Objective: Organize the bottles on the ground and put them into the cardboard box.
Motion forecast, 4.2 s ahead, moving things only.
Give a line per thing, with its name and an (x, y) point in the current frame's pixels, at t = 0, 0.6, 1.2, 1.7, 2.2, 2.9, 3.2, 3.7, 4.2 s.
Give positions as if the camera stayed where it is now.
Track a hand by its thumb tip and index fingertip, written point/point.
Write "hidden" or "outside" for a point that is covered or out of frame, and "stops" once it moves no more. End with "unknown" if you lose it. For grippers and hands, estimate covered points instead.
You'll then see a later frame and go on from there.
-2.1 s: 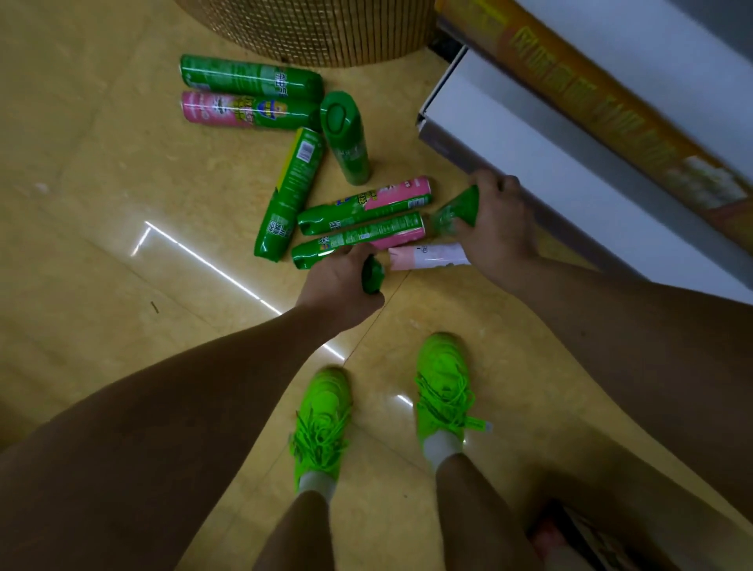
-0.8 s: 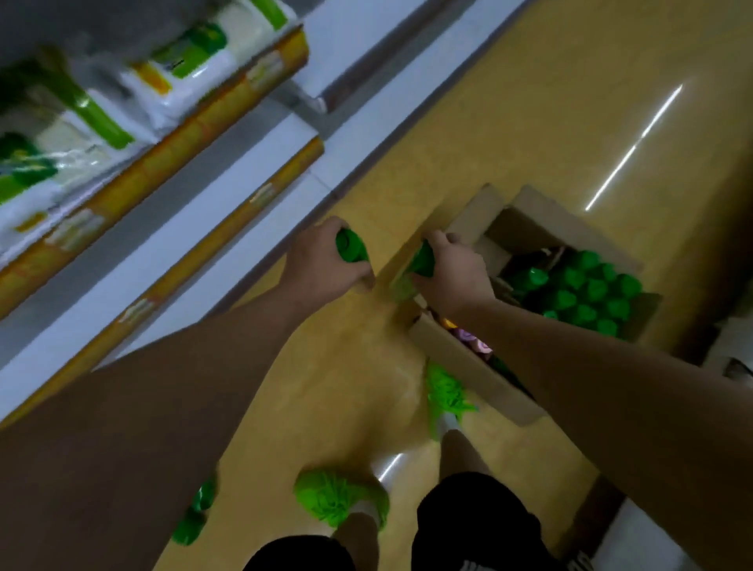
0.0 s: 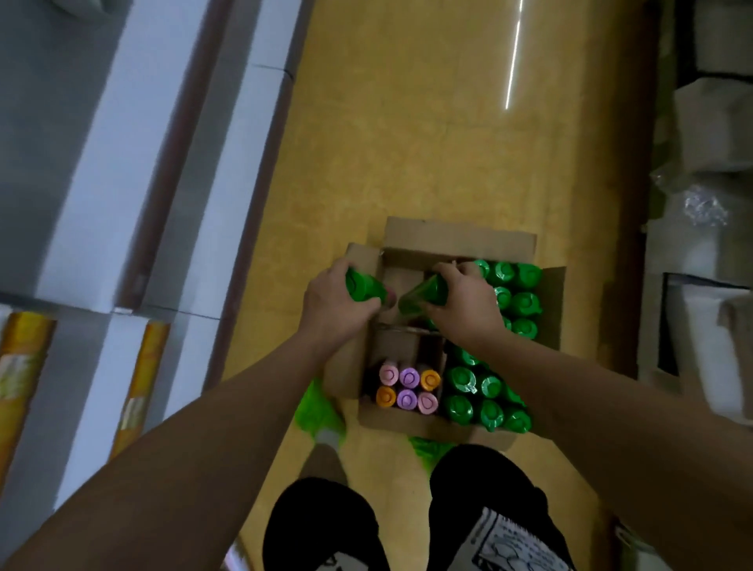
green spray can: (366, 287) (393, 285) (393, 307) (386, 308) (363, 331) hidden hidden hidden hidden
green spray can: (422, 295) (411, 286) (408, 300) (397, 317) (384, 336) hidden hidden hidden hidden
left hand: (381, 301)/(359, 272) (394, 305)/(396, 281) (391, 324)/(399, 299) (378, 319)/(376, 289) (312, 403)/(289, 377) outside outside outside outside
right hand: (421, 305)/(436, 265) (411, 304)/(416, 287) (407, 322)/(406, 302) (399, 323)/(398, 293) (324, 388)/(311, 361) outside outside outside outside

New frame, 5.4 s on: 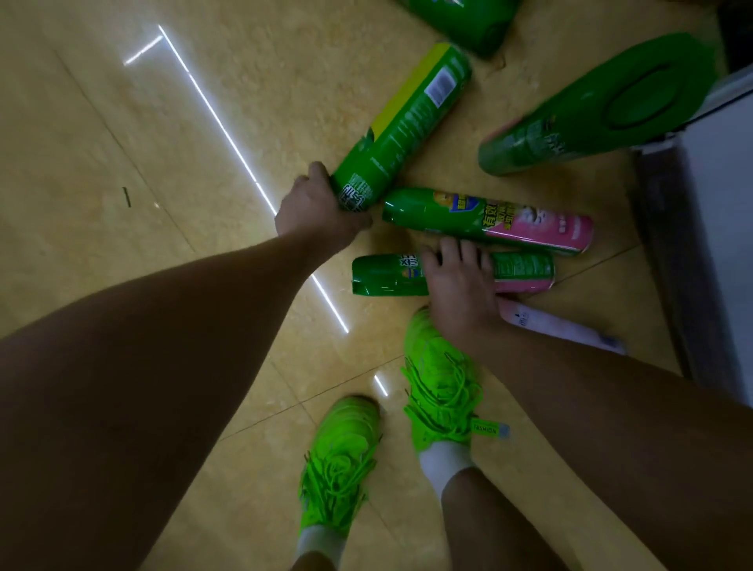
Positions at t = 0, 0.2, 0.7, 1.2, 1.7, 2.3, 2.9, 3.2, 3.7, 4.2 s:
green and yellow spray can: (394, 132) (386, 133) (246, 146) hidden hidden hidden hidden hidden hidden outside
green and pink spray can: (453, 273) (454, 274) (378, 253) hidden hidden hidden hidden hidden hidden outside
left hand: (371, 215)/(326, 182) (373, 210)/(322, 183) (231, 221)/(157, 169) unknown
right hand: (445, 284)/(434, 255) (447, 288)/(437, 254) (366, 318)/(399, 240) unknown

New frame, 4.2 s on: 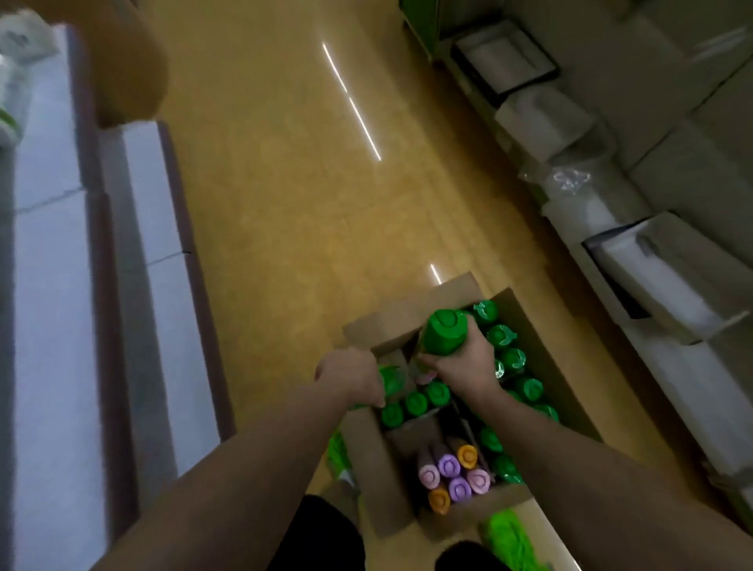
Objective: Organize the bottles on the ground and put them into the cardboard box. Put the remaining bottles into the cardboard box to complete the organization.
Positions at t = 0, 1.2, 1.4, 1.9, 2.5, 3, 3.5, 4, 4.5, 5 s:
green and yellow spray can: (386, 381) (406, 383) stops
green and pink spray can: (438, 345) (422, 368) (417, 369) (417, 370) (419, 370) (422, 372) stops
left hand: (385, 400)/(359, 384) (409, 388)/(403, 370) (413, 391)/(403, 368) (416, 385)/(401, 367) (411, 382)/(390, 359) (404, 371)/(380, 342) (407, 425)/(341, 374) outside unknown
right hand: (418, 357)/(443, 322) (427, 384)/(434, 364) (424, 383)/(419, 361) (420, 384)/(420, 364) (425, 389)/(425, 354) (416, 375)/(416, 346) (433, 438)/(416, 376) outside unknown

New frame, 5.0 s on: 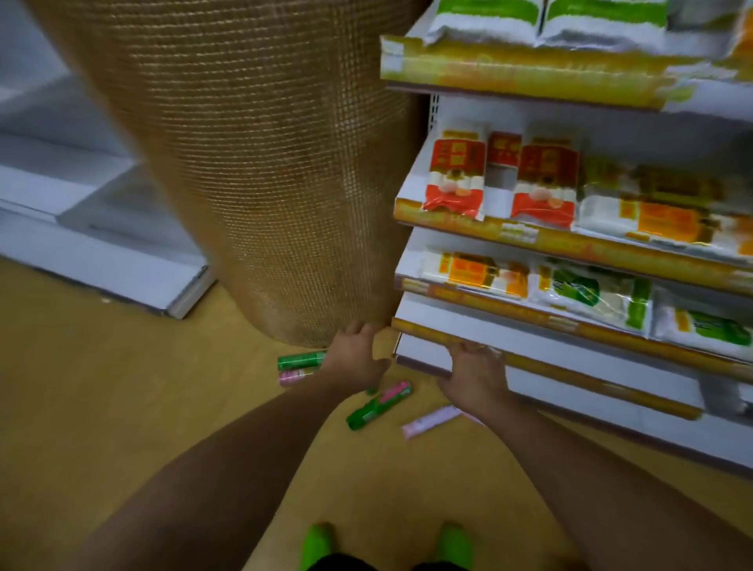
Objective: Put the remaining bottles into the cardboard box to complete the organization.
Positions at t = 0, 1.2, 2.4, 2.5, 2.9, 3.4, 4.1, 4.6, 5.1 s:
white and pink slim spray can: (431, 420) (431, 420) (459, 435) (480, 433) (583, 468) (712, 553) outside outside outside
white and pink slim spray can: (494, 426) (494, 426) (504, 442) (528, 446) (657, 509) outside outside outside outside
left hand: (389, 361)/(374, 322) (430, 431)/(423, 409) (466, 441)/(454, 429) (486, 441)/(475, 429) (617, 477)/(598, 462) outside/(743, 547) outside outside outside
right hand: (438, 377)/(446, 346) (474, 437)/(482, 422) (503, 464)/(515, 454) (521, 467)/(535, 460) (633, 502)/(651, 504) outside outside outside outside

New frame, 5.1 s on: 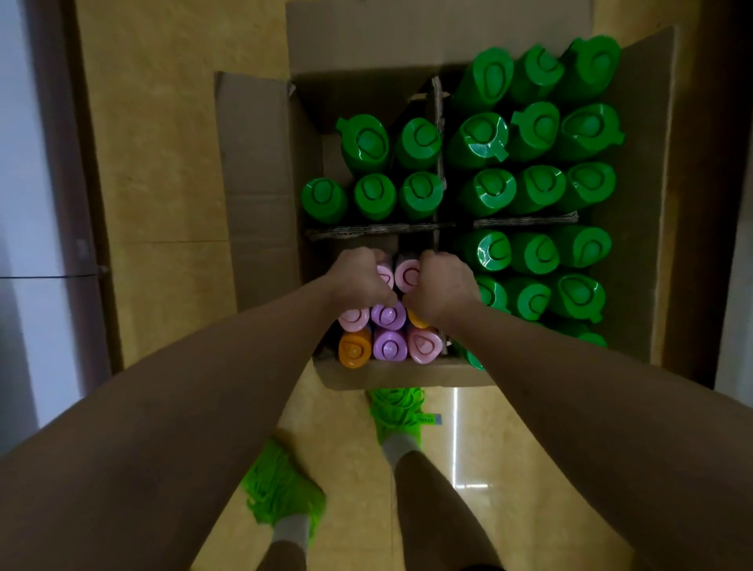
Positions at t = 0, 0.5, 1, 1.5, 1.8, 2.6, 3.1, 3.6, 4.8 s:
left hand: (395, 302)/(387, 261) (394, 300)/(378, 254) (215, 443)/(166, 412) outside outside outside outside outside outside
right hand: (413, 292)/(423, 267) (409, 298)/(421, 252) (272, 421)/(254, 367) outside outside outside outside outside outside

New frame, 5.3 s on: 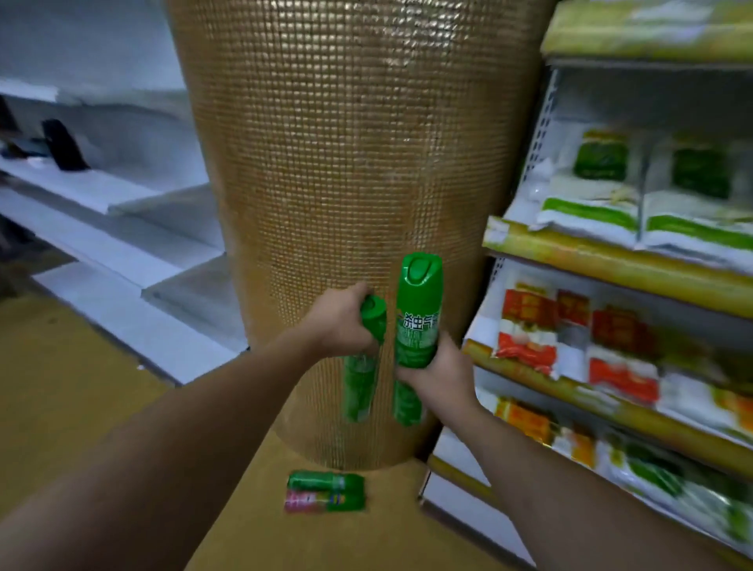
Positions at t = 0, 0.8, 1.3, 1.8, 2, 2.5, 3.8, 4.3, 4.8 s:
green and pink spray can: (364, 359) outside hidden hidden hidden hidden outside outside outside
green spray can: (415, 338) outside hidden hidden hidden hidden hidden outside outside
left hand: (377, 347)/(373, 299) outside unknown
right hand: (391, 367)/(416, 336) outside unknown

